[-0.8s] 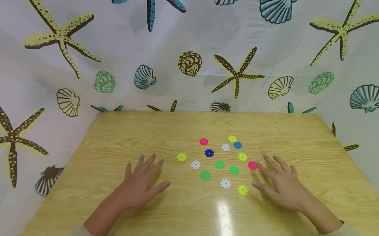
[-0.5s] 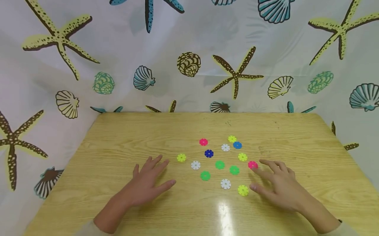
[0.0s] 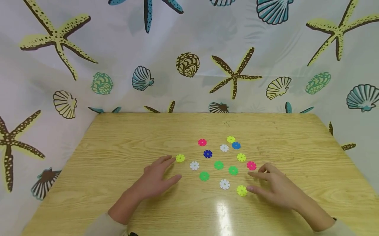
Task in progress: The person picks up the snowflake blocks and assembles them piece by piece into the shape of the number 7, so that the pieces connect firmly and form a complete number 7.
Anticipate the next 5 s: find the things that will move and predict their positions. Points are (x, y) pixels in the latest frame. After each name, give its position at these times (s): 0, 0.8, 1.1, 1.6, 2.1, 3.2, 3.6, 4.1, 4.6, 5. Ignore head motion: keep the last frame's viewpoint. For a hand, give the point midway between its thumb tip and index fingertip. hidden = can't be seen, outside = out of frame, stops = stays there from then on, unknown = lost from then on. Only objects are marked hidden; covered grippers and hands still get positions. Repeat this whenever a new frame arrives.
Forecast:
yellow snowflake block: (180, 158) (180, 158) (181, 158) (181, 160) (180, 159) (184, 156) (185, 156) (185, 155) (186, 155) (191, 155)
yellow snowflake block: (242, 191) (242, 191) (243, 190) (243, 189) (244, 189) (240, 182) (233, 177) (227, 172) (220, 166) (216, 163)
left hand: (169, 161) (174, 155) (176, 153) (176, 155) (175, 156) (176, 150) (176, 150) (177, 149) (178, 149) (182, 150)
right hand: (231, 174) (228, 180) (229, 181) (228, 182) (229, 182) (227, 173) (221, 170) (216, 165) (209, 160) (206, 158)

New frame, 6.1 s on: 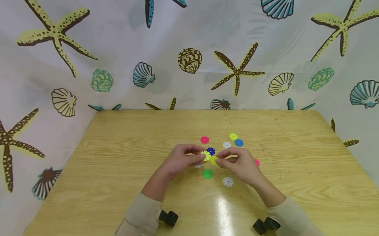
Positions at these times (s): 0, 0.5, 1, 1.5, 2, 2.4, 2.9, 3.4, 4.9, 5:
left hand: (194, 150) (196, 150) (197, 149) (199, 152) (202, 155) (200, 154) (197, 152) stops
right hand: (204, 155) (205, 153) (206, 153) (205, 154) (204, 155) (205, 155) (206, 160) (210, 168) (215, 173) (215, 172)

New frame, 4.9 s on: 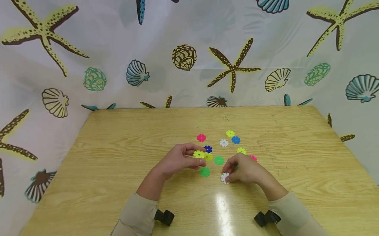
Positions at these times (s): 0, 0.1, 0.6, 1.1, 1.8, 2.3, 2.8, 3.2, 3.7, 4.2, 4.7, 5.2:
white snowflake block: (225, 178) (224, 177) (223, 175) (222, 170) (219, 164) (219, 163) (218, 162) (219, 162) (218, 162) (217, 156) (218, 155) (214, 156)
right hand: (211, 171) (211, 170) (210, 167) (209, 163) (207, 157) (206, 155) (206, 155) (207, 154) (207, 154) (207, 149) (208, 148) (205, 150)

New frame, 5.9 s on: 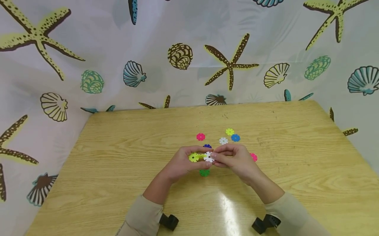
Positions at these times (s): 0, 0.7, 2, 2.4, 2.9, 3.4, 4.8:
yellow snowflake block: (194, 157) (182, 150) (182, 151) stops
yellow snowflake block: (201, 157) (189, 148) (189, 151) stops
white snowflake block: (209, 157) (196, 148) (196, 151) stops
green snowflake block: (204, 172) (204, 172) (204, 172) (204, 171) (205, 171) (206, 172) (207, 158)
left hand: (200, 153) (187, 146) (187, 149) stops
right hand: (200, 151) (195, 158) (190, 165) (190, 165) (191, 167) (193, 164) (196, 154)

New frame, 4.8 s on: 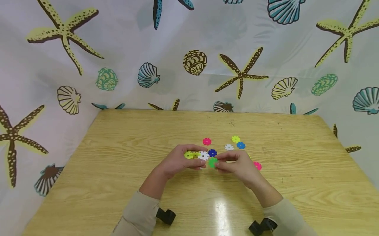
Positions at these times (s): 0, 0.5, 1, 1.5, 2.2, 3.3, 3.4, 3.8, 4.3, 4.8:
green snowflake block: (213, 163) (214, 160) (212, 159) (213, 158) (210, 158) stops
right hand: (203, 157) (204, 155) (201, 157) (202, 154) (197, 157) (188, 158) (187, 159) (187, 160) (189, 158) (191, 155)

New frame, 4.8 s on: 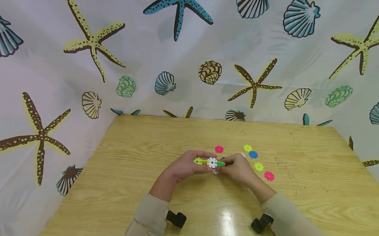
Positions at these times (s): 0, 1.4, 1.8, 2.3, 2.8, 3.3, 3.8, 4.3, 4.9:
yellow snowflake block: (198, 161) (196, 160) (195, 159) (195, 159) (196, 161) (198, 167) (194, 178) (193, 179) (190, 174)
yellow snowflake block: (204, 161) (202, 161) (202, 160) (201, 159) (202, 161) hidden hidden hidden (196, 168)
white snowflake block: (212, 163) (210, 161) (209, 160) (209, 160) (209, 162) (213, 164) (209, 170) (207, 170) (201, 163)
green snowflake block: (221, 164) (218, 162) (217, 162) (217, 161) (216, 163) (220, 163) (215, 168) (212, 163) (206, 157)
white snowflake block: (216, 170) (224, 164) (225, 162) (225, 162) (223, 162) (227, 161) (222, 165) (218, 160) (211, 153)
left hand: (202, 158) (200, 156) (199, 155) (201, 154) (202, 156) (203, 158) (206, 158) (208, 153) (202, 149)
right hand: (203, 161) (212, 158) (214, 155) (213, 155) (212, 156) (215, 154) (212, 155) (212, 154) (220, 155)

